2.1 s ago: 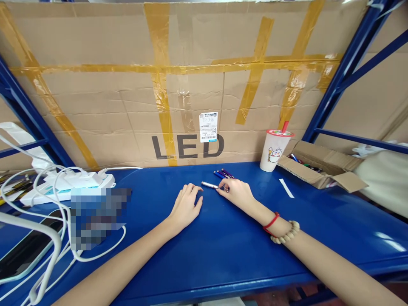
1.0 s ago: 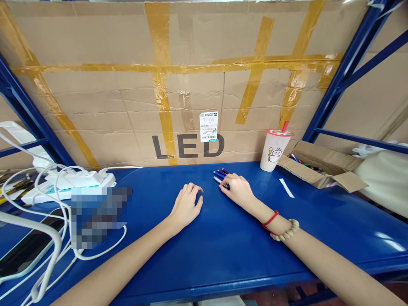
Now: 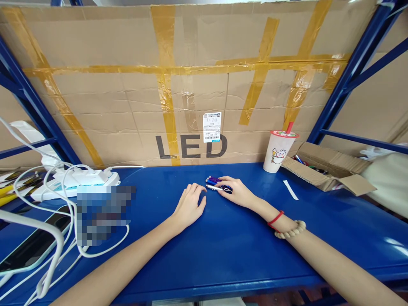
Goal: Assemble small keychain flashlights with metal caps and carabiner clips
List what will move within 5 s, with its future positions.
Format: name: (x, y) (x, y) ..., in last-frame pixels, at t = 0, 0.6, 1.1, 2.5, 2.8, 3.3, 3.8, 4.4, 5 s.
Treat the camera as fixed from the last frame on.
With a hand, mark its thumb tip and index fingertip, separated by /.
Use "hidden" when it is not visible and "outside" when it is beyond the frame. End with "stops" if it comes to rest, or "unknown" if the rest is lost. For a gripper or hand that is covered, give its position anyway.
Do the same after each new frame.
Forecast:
silver keychain flashlight: (212, 187) (212, 199) (209, 195) (202, 198) (201, 194) (202, 193) stops
blue keychain flashlight: (211, 183) (206, 195) hidden (166, 189) (170, 186) stops
purple keychain flashlight: (212, 180) (207, 192) (207, 187) (166, 184) stops
purple keychain flashlight with pink clip: (215, 179) (209, 189) (208, 184) (172, 180) (177, 179) stops
metal cap with silver carabiner: hidden hidden hidden (214, 194) (207, 193) (208, 191) (208, 194) (212, 184) (227, 181)
left hand: (204, 196)/(207, 193) (207, 196)/(211, 189) (207, 196)/(212, 194) (196, 186)/(193, 186) (204, 194)/(202, 197) (203, 191)/(203, 197) (204, 192)/(204, 198) (207, 196)/(209, 194) (206, 195)/(205, 194)
right hand: (220, 189)/(214, 186) (211, 200)/(207, 197) (217, 191)/(213, 192) (213, 195)/(214, 198) (209, 196)/(208, 195) (209, 196)/(203, 187) (210, 198)/(204, 195) (215, 187)/(209, 187) (228, 182)/(224, 178)

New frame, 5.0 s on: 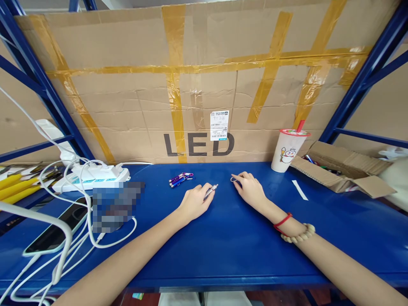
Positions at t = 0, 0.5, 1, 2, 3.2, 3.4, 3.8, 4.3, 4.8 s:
left hand: (213, 192)/(212, 191) (214, 193)/(214, 196) (214, 191)/(214, 197) (210, 191)/(212, 190) (205, 188)/(210, 187) (204, 188)/(210, 187) (204, 188)/(211, 188) (202, 188)/(209, 191) (208, 192)/(213, 191)
right hand: (235, 180)/(231, 176) (219, 186)/(217, 187) (221, 184)/(218, 185) (221, 188)/(219, 190) (226, 188)/(221, 187) (226, 188)/(221, 186) (220, 193)/(219, 194) (219, 194)/(215, 191) (222, 193)/(220, 191)

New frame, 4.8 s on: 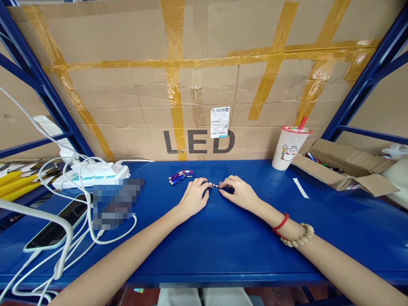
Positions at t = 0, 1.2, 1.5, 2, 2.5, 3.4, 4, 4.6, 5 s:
blue keychain flashlight: (178, 180) (188, 176) (189, 177) (205, 177) (215, 187) (210, 183) (213, 184) (216, 190) (214, 189)
metal cap with blue carabiner: hidden (191, 176) (192, 177) (207, 177) hidden hidden hidden hidden hidden
left hand: (208, 190)/(213, 189) (183, 176)/(182, 172) (184, 178)/(181, 176) (203, 179)/(208, 173) (213, 189)/(219, 183) (211, 183)/(210, 184) (209, 183)/(210, 186) (213, 188)/(213, 191) (213, 188)/(212, 192)
right hand: (222, 190)/(220, 189) (223, 185)/(219, 183) (223, 186)/(219, 183) (219, 185)/(216, 178) (216, 191)/(215, 191) (219, 186)/(211, 179) (218, 189)/(211, 181) (216, 195)/(220, 199) (217, 194)/(218, 196)

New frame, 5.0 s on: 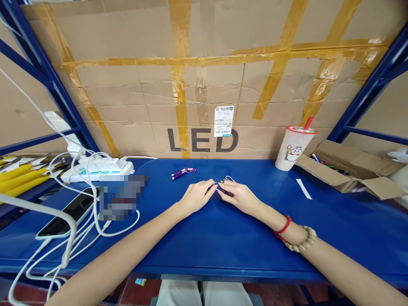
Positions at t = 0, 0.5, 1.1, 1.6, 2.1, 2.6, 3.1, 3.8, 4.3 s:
left hand: (216, 186)/(214, 189) (217, 186)/(215, 189) (217, 189)/(218, 186) (220, 193)/(218, 191) (215, 187)/(213, 186) (215, 185)/(213, 185) (215, 186)/(213, 185) (218, 189)/(218, 185) (217, 189)/(216, 184)
right hand: (219, 192)/(220, 194) (219, 189)/(218, 192) (221, 184)/(218, 186) (223, 180)/(221, 180) (225, 178)/(222, 175) (228, 178)/(225, 179) (230, 184)/(227, 183) (220, 185)/(217, 184) (223, 182)/(222, 183)

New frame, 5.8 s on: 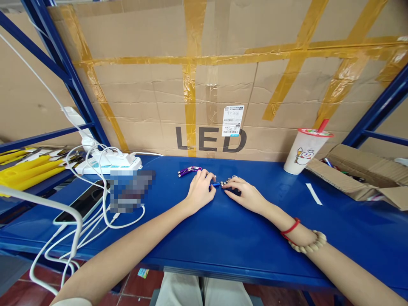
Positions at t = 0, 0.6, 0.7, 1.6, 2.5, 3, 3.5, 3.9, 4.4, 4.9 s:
purple keychain flashlight: (184, 173) (184, 173) (184, 173) hidden (218, 184) (223, 188) (220, 182) (223, 183) (223, 186) (224, 189)
metal cap with purple carabiner: hidden hidden hidden hidden hidden hidden (226, 183) (228, 185) (229, 189) (230, 193)
left hand: (210, 185)/(215, 182) (210, 184)/(215, 184) (211, 185)/(215, 184) (196, 174)/(193, 168) (215, 176)/(220, 180) (221, 182)/(226, 185) (224, 184)/(224, 180) (218, 180)/(219, 181) (219, 183)/(220, 184) (221, 185)/(221, 186)
right hand: (227, 191)/(222, 189) (224, 192)/(233, 200) (224, 192)/(233, 200) (224, 192)/(234, 200) (224, 190)/(222, 178) (221, 196)/(220, 190) (230, 182)/(226, 190) (225, 189)/(220, 180) (225, 190)/(219, 185) (223, 194)/(228, 201)

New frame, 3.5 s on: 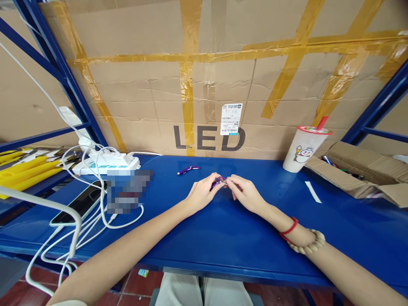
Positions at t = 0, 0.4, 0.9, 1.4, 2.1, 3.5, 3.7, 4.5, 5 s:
metal cap with purple carabiner: (224, 182) (226, 184) (228, 188) (229, 192) (226, 177) (226, 180) hidden hidden hidden
right hand: (228, 181)/(225, 189) (223, 188)/(219, 179) (224, 189)/(218, 184) (222, 193)/(226, 200) (229, 180)/(226, 184) (226, 182)/(222, 180) (226, 182)/(224, 179) (228, 178)/(227, 182) (228, 185)/(228, 188)

